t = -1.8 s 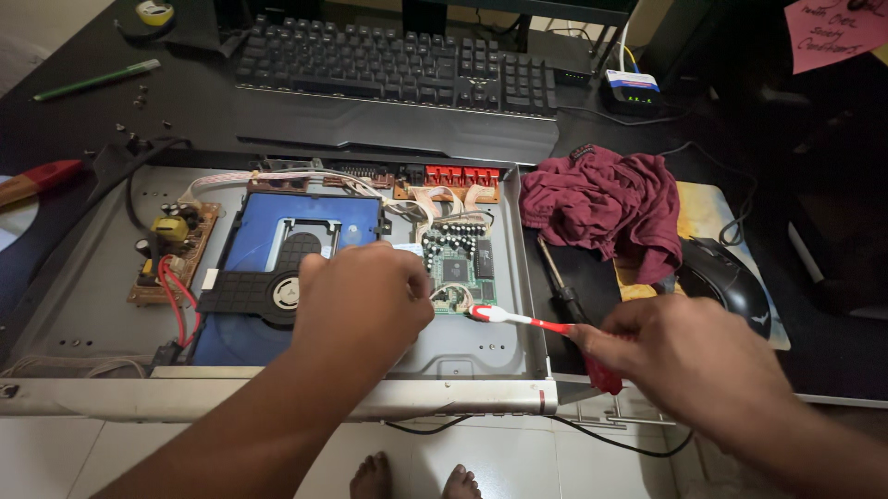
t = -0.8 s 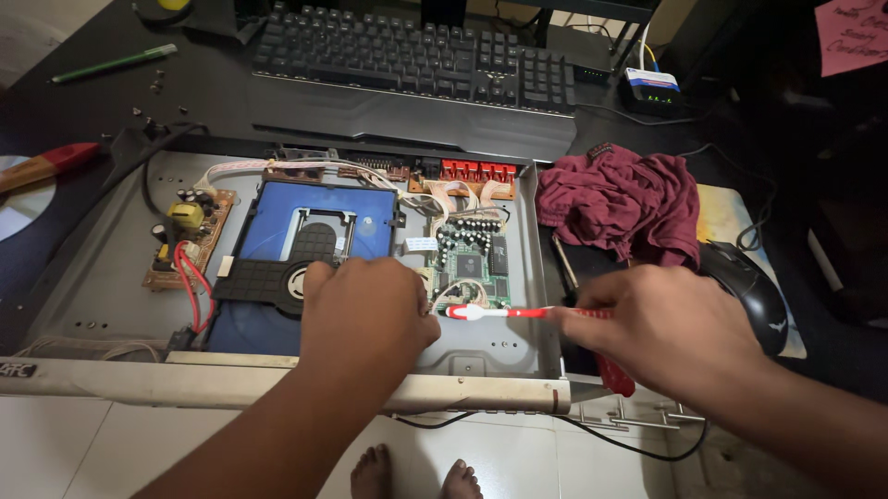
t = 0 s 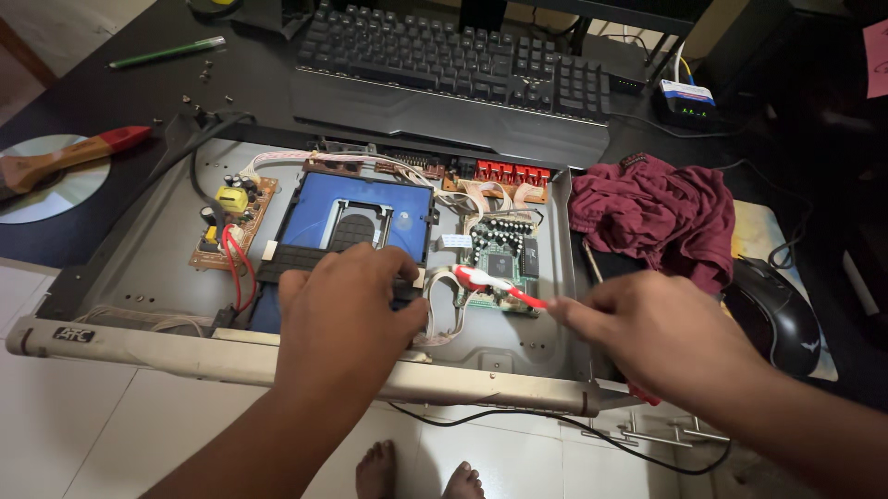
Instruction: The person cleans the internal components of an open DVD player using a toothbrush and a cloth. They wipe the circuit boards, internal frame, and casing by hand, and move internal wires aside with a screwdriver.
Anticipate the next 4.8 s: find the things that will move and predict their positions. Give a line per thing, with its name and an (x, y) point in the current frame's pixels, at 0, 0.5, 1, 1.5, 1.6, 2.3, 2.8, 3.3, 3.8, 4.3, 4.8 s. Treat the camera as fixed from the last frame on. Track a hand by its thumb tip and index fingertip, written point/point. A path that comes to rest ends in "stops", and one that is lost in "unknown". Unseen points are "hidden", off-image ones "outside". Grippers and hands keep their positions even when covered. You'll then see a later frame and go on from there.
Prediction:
red and white toothbrush: (549, 306) (550, 295) (536, 278) (506, 243) (490, 245) (466, 238) (410, 194) (398, 210) (402, 219) (388, 215) (394, 236)
left hand: (424, 308)/(410, 277) (432, 303)/(421, 258) (431, 298)/(417, 254) (408, 291)/(395, 250) (404, 293)/(392, 253) (361, 268)/(358, 249) (327, 249)/(324, 248) (323, 258)/(323, 250) stops
right hand: (559, 309)/(594, 346) (558, 296)/(591, 332) (540, 286)/(576, 305) (511, 250)/(548, 273) (488, 248)/(529, 272) (477, 242)/(506, 255) (420, 200)/(437, 199) (404, 221)/(427, 223) (395, 235)/(427, 227) (386, 226)/(415, 227) (389, 252)/(418, 247)

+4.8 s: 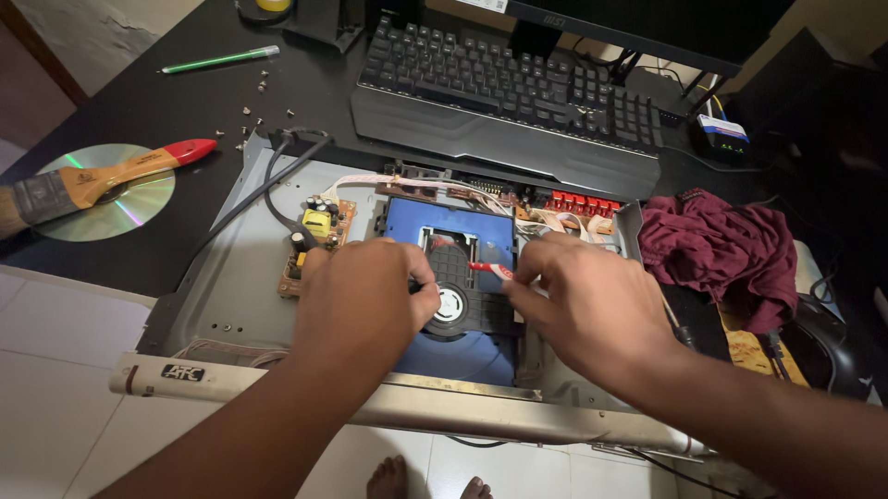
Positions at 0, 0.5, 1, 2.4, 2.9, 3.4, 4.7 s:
red and white toothbrush: (504, 273) (502, 261) (499, 269) (564, 285) (561, 297) (574, 320) (638, 335)
left hand: (434, 297)/(427, 288) (434, 299)/(429, 292) (434, 299)/(428, 293) (431, 300)/(426, 294) (431, 299)/(427, 296) (434, 299)/(427, 298) (465, 313)/(445, 310)
right hand: (503, 291)/(525, 284) (508, 278)/(530, 282) (502, 285)/(523, 284) (572, 273)/(596, 310) (570, 283)/(584, 312) (579, 316)/(615, 348) (629, 323)/(668, 359)

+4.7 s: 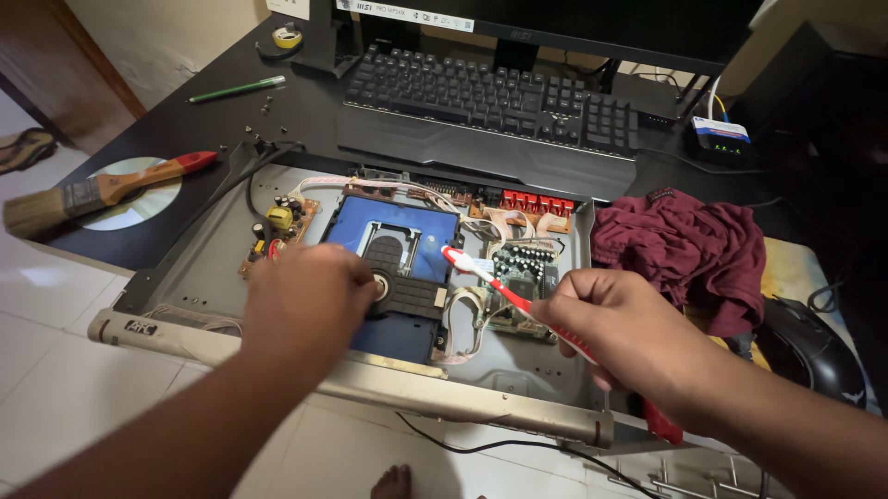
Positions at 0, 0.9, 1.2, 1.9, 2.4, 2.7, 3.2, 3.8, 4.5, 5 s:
red and white toothbrush: (536, 312) (491, 357) (504, 326) (495, 340) (490, 356) (463, 385) (443, 402) (438, 451) outside outside
left hand: (383, 289)/(370, 287) (421, 346)/(380, 339) (417, 353)/(376, 319) (372, 356)/(359, 322) (348, 367)/(355, 312) (343, 359)/(358, 297) (338, 370)/(357, 294) (338, 374)/(357, 301) (339, 374)/(360, 295) (340, 374)/(360, 292)
right hand: (529, 301)/(563, 336) (505, 364)/(531, 393) (515, 335)/(540, 371) (516, 367)/(526, 385) (501, 389)/(513, 414) (456, 401)/(470, 446) (441, 427)/(447, 472) (444, 484)/outside outside outside

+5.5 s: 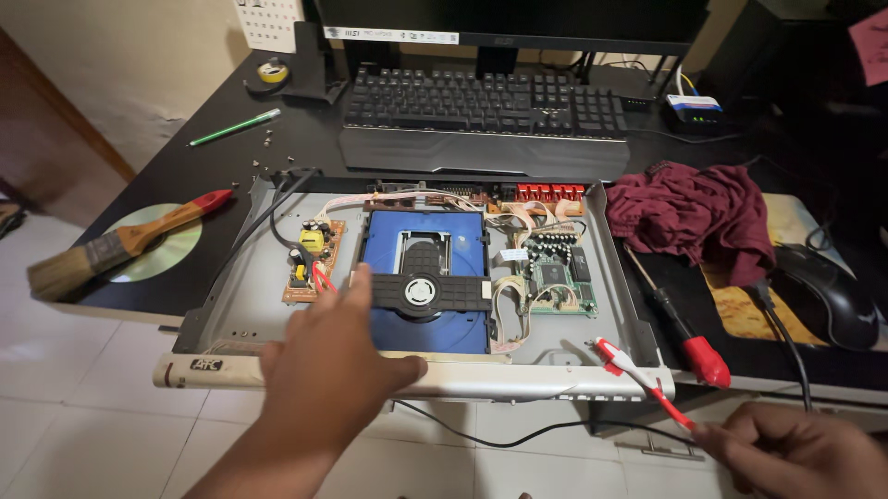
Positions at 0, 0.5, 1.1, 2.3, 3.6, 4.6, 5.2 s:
red and white toothbrush: (680, 417) (730, 320) (714, 328) (707, 311) stops
screwdriver with red and black handle: (672, 315) (672, 315) (672, 315) (632, 175) (547, 137) (697, 314) (677, 310)
black power cord: (266, 213) (266, 213) (266, 213) (287, 216) (263, 237) (285, 222) (288, 207)
left hand: (419, 375)/(353, 271) (428, 378)/(341, 290) (406, 342)/(347, 326) (294, 234)/(286, 220) (316, 295)/(271, 293) (278, 268)/(254, 263) (293, 242)/(281, 260)
right hand: (720, 439)/(743, 452) (741, 340)/(754, 335) (719, 346)/(734, 343) (656, 197)/(677, 212) (572, 144)/(594, 178) (697, 318)/(728, 313) (707, 247)/(709, 240)

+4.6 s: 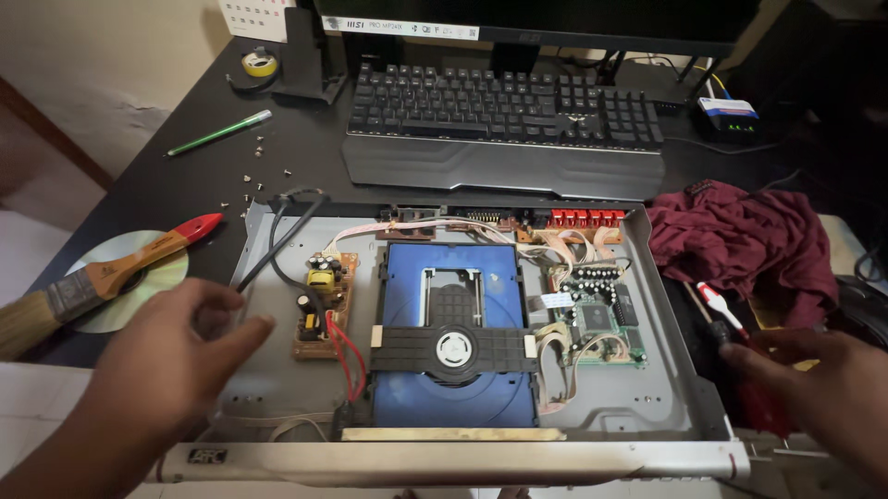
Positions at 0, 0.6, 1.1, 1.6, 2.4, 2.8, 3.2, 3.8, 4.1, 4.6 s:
maroon cloth: (742, 244) (742, 244) (742, 244) (742, 244) (742, 244) (742, 244) (734, 219) (797, 214) (806, 193) (717, 221)
black power cord: (266, 259) (279, 248) (246, 270) (252, 273) (251, 252) (251, 252) (251, 252) hidden hidden hidden
left hand: (264, 325)/(232, 314) (283, 301)/(268, 317) (237, 301)/(205, 284) (249, 286)/(237, 286) (322, 312)/(321, 287) (475, 388)/(478, 330) (520, 361)/(513, 325) (573, 213)/(579, 191) (584, 211)/(593, 198) (576, 202)/(601, 188)
right hand: (729, 351)/(756, 341) (741, 276)/(739, 265) (735, 279)/(729, 270) (639, 327)/(649, 348) (695, 349)/(707, 339) (724, 295)/(802, 236) (749, 193)/(773, 183) (823, 142)/(847, 131) (781, 119)/(794, 110) (639, 250)/(617, 234)

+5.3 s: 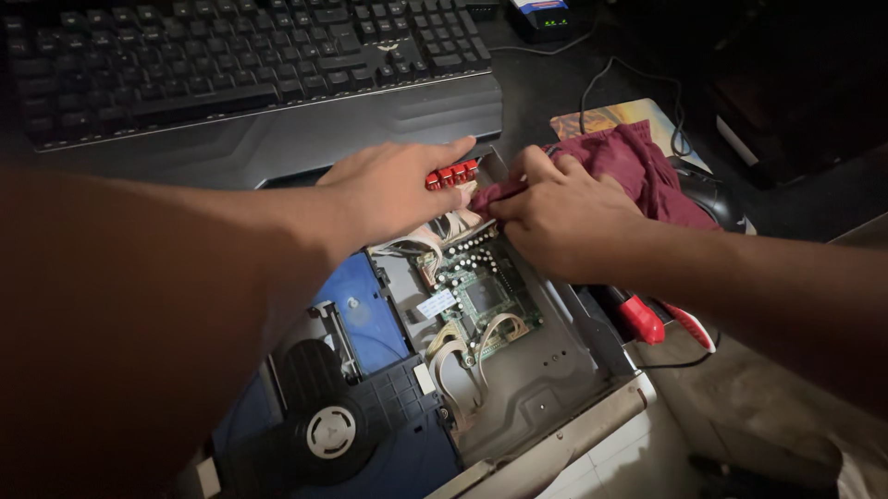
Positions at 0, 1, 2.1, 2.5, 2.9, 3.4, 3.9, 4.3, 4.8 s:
maroon cloth: (617, 173) (644, 211) (631, 200) (637, 194) (651, 205) (655, 216) (654, 209) (638, 195) (634, 186)
right hand: (514, 229)/(491, 218) (548, 270)/(521, 240) (523, 220)/(506, 210) (537, 232)/(513, 231) (571, 276)/(535, 266) (585, 315)/(563, 286) (553, 273)/(529, 246) (531, 233)/(514, 221) (523, 217)/(502, 208)

